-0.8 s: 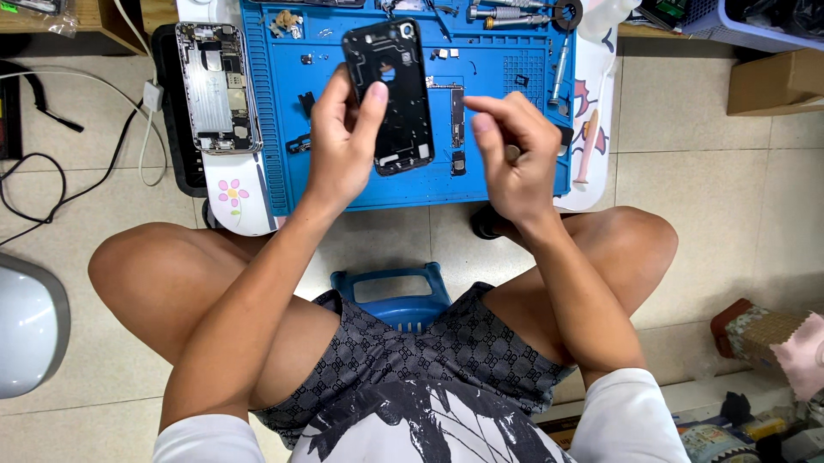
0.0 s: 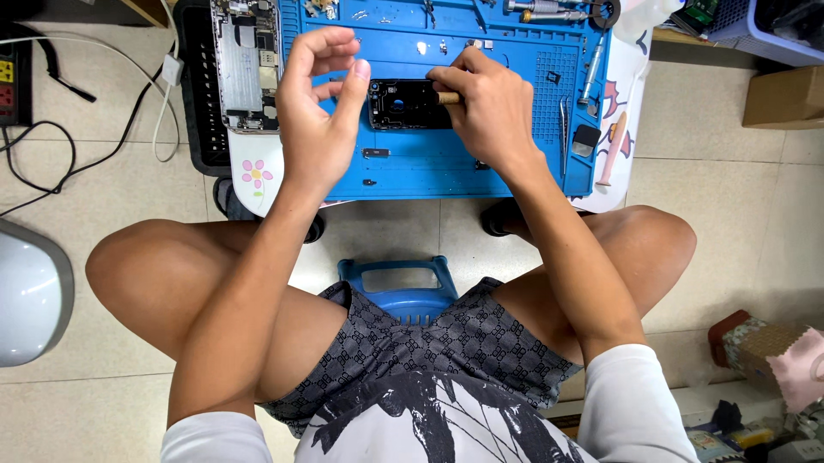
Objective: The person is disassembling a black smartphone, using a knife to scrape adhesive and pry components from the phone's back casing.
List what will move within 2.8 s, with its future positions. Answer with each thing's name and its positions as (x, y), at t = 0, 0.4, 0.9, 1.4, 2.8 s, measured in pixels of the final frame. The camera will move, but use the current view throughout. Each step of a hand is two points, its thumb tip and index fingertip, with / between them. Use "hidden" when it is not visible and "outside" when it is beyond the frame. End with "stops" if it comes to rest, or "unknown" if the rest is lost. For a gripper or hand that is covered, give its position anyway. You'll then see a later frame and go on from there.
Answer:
brown-handled knife: (451, 98) (445, 99) (434, 110) hidden (523, 146)
left hand: (362, 65)/(352, 42) (363, 69)/(354, 47) (376, 78)/(369, 54) (398, 87)/(404, 67) (475, 134)/(477, 137)
right hand: (445, 87)/(433, 82) (442, 83)/(435, 80) (444, 88)/(431, 77) (473, 81)/(455, 64) (520, 144)/(516, 141)

